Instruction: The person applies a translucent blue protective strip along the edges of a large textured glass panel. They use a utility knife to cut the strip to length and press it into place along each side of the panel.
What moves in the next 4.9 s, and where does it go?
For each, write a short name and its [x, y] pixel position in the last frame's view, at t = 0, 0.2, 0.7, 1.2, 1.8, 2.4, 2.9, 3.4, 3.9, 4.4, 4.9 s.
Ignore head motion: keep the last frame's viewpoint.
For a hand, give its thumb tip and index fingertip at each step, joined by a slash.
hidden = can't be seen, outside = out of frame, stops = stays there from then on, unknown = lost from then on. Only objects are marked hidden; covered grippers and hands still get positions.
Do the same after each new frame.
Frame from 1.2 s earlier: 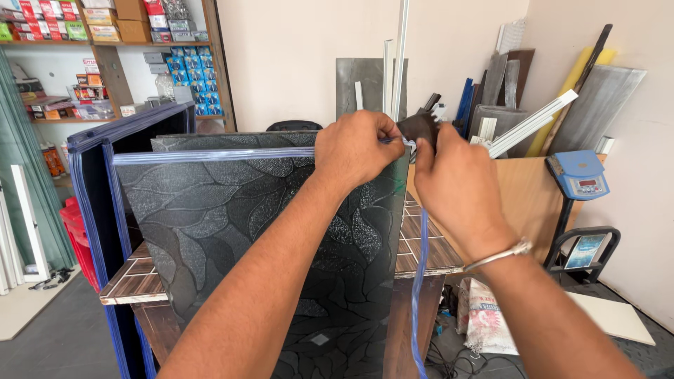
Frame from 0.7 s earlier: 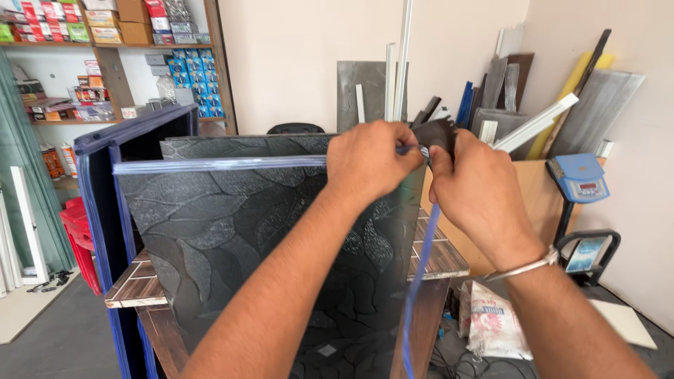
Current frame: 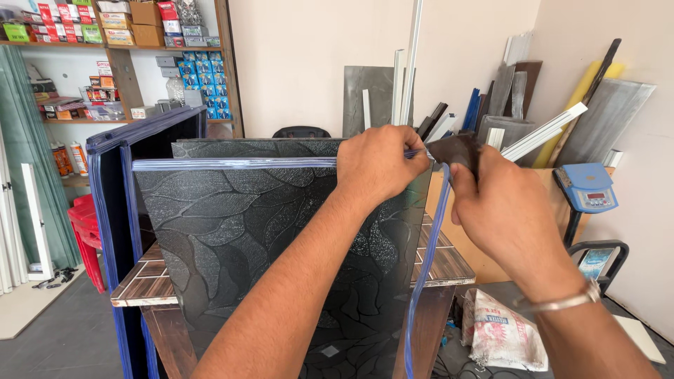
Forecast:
translucent blue edge strip: [438, 164] [436, 160] [438, 160] [433, 158] [437, 158] [439, 162] [436, 158] [435, 156] [423, 157] [426, 156] [432, 162]
dark serrated cutting blade: [455, 151] [451, 143] [454, 143] [440, 137] [463, 136] [463, 140] [453, 137] [453, 258] [442, 259] stops
left hand: [428, 161]/[415, 156] [428, 162]/[415, 157] [429, 162]/[416, 157] [430, 163]/[418, 156] [426, 159]/[417, 156] [427, 162]/[416, 156] [425, 161]/[416, 158] [420, 156]/[416, 152] [414, 172]/[412, 155] [412, 180]/[411, 153] [412, 197]/[414, 153]
right hand: [455, 166]/[473, 182] [449, 154]/[468, 174] [455, 155]/[471, 171] [438, 149]/[456, 167] [458, 149]/[478, 173] [456, 152]/[464, 180] [446, 145]/[457, 174] [457, 262]/[455, 249] [442, 195]/[435, 188] [444, 176]/[447, 174] [454, 171]/[454, 168]

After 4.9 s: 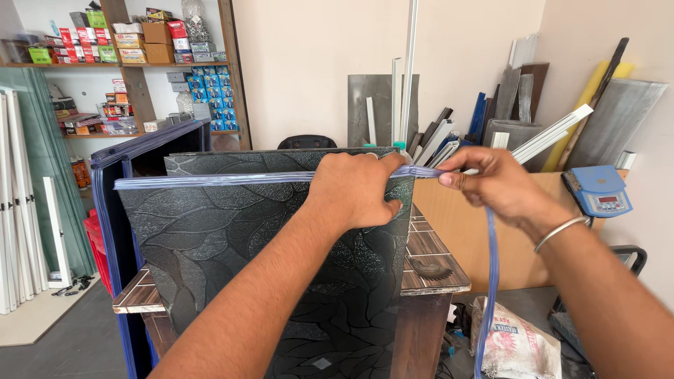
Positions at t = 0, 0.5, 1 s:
left hand: [396, 207]/[397, 163] [398, 212]/[409, 147] [400, 213]/[402, 148]
right hand: [441, 179]/[442, 176] [440, 195]/[442, 191] [441, 205]/[442, 201]

